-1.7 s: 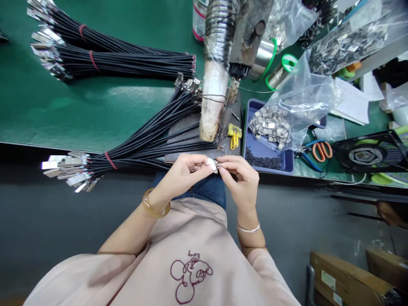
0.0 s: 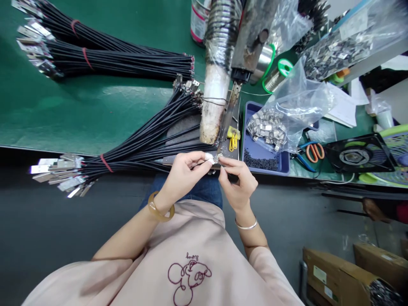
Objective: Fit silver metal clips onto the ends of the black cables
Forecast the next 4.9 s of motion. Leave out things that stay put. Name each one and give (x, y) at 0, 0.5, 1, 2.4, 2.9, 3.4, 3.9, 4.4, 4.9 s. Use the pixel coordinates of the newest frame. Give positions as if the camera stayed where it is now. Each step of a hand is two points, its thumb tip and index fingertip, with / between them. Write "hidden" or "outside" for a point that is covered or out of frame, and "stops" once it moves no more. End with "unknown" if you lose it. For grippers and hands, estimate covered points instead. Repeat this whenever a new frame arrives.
silver metal clip: (219, 157) (221, 153) (221, 156) (220, 157) (220, 157) (219, 157) (220, 156) (220, 162) (224, 166)
right hand: (222, 168)/(222, 172) (222, 165)/(219, 169) (219, 170)/(218, 175) (222, 165)/(220, 169) (222, 163)/(219, 167) (220, 165)/(218, 170) (222, 163)/(221, 168) (222, 167)/(220, 170) (228, 161)/(230, 164)

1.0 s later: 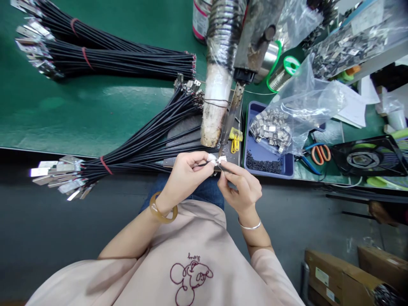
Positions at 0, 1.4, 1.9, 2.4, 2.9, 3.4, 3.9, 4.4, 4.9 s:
silver metal clip: (222, 159) (221, 160) (221, 160) (221, 160) (221, 160) (221, 165) (226, 170) (224, 172) (224, 181)
left hand: (216, 165)/(216, 170) (215, 163)/(218, 167) (214, 163)/(217, 169) (212, 162)/(217, 166) (213, 162)/(216, 166) (215, 167)/(219, 169) (217, 173)/(218, 178) (218, 176)/(217, 177) (215, 179)/(213, 184)
right hand: (220, 173)/(219, 179) (223, 169)/(221, 173) (223, 166)/(220, 170) (221, 168)/(219, 174) (223, 166)/(222, 171) (223, 170)/(221, 174) (229, 165)/(232, 167) (222, 176)/(223, 171) (259, 153)/(258, 159)

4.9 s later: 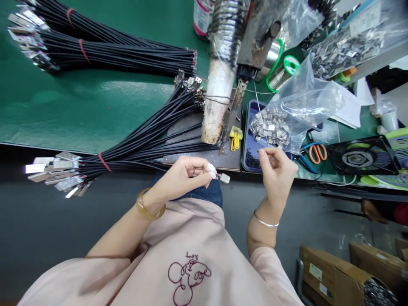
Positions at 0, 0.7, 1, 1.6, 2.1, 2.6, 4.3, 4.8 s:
silver metal clip: (224, 178) (222, 162) (221, 160) (222, 160) (219, 162) (219, 158) hidden hidden
thin solder wire: (260, 115) hidden hidden hidden hidden hidden (250, 156) (288, 174)
left hand: (216, 176)/(213, 181) (214, 169)/(213, 172) (216, 169)/(212, 172) (217, 167)/(217, 168) (216, 163)/(215, 168) (216, 159)/(214, 164) unknown
right hand: (258, 151)/(257, 157) (257, 154)/(261, 160) (225, 165)/(226, 166) (240, 166)/(236, 166) (224, 165)/(225, 168) (224, 160)/(224, 163) (261, 180)/(266, 185) (272, 239)/(270, 227)

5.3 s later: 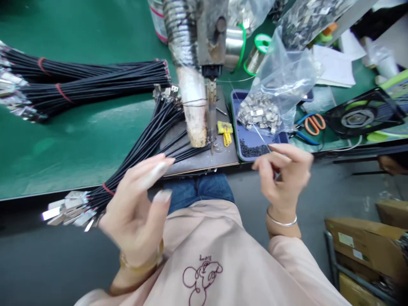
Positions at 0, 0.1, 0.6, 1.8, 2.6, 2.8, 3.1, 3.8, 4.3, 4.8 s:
silver metal clip: hidden hidden hidden (215, 162) (216, 160) (214, 162) (214, 162) (218, 162) (215, 155) (215, 151)
thin solder wire: (261, 138) (237, 90) (237, 90) hidden hidden hidden hidden hidden hidden hidden
left hand: (175, 175)/(176, 160) (184, 165)/(186, 152) (193, 162)/(199, 162) (215, 168)/(215, 172) (214, 172)/(214, 174) (214, 170)/(214, 174) (214, 169)/(214, 174) (214, 166)/(213, 166) (211, 160)/(212, 164) (210, 157)/(211, 162)
right hand: (259, 159)/(257, 144) (258, 154)/(255, 141) (262, 127)/(258, 129) (220, 164)/(216, 166) (222, 166)/(218, 164) (220, 167)/(216, 166) (219, 167)/(216, 167) (221, 171)/(220, 172) (219, 165)/(217, 170) (218, 163)/(215, 168)

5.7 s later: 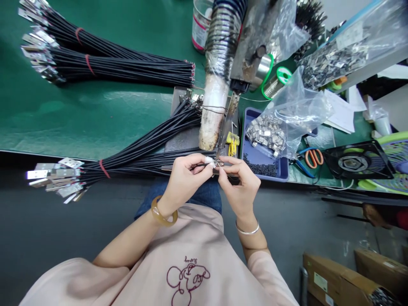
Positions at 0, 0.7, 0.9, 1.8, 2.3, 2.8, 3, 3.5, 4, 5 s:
silver metal clip: (219, 163) (219, 163) (219, 164) (222, 172) (221, 169) (220, 184) (221, 179) (220, 165) stops
thin solder wire: hidden hidden hidden hidden hidden (251, 147) (249, 107) (249, 107) hidden hidden
left hand: (215, 166)/(215, 170) (213, 167)/(214, 170) (212, 167)/(213, 171) (215, 174)/(215, 180) (210, 179)/(214, 181) (216, 188)/(214, 190) (217, 183)/(215, 187) (215, 173)/(214, 175) stops
right hand: (222, 168)/(220, 172) (221, 172)/(219, 175) (220, 168)/(218, 172) (227, 175)/(228, 177) (224, 177)/(226, 179) (251, 163)/(249, 169) (250, 154)/(250, 155) (253, 154)/(253, 157) (249, 160)/(249, 162) (221, 171)/(218, 171)

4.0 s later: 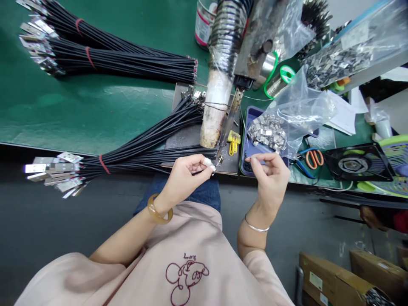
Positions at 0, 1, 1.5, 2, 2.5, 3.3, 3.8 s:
silver metal clip: (220, 160) (219, 162) (224, 173) (221, 166) (218, 164) (219, 164) (217, 167)
left hand: (216, 170)/(212, 171) (216, 172)/(212, 173) (214, 176)/(210, 185) (212, 169)/(215, 170) (214, 165)/(213, 168) (215, 164)/(213, 169) (214, 168)/(211, 172)
right hand: (249, 158)/(249, 161) (221, 170)/(218, 170) (228, 169)/(227, 160) (247, 169)/(249, 159) (221, 168)/(222, 171) stops

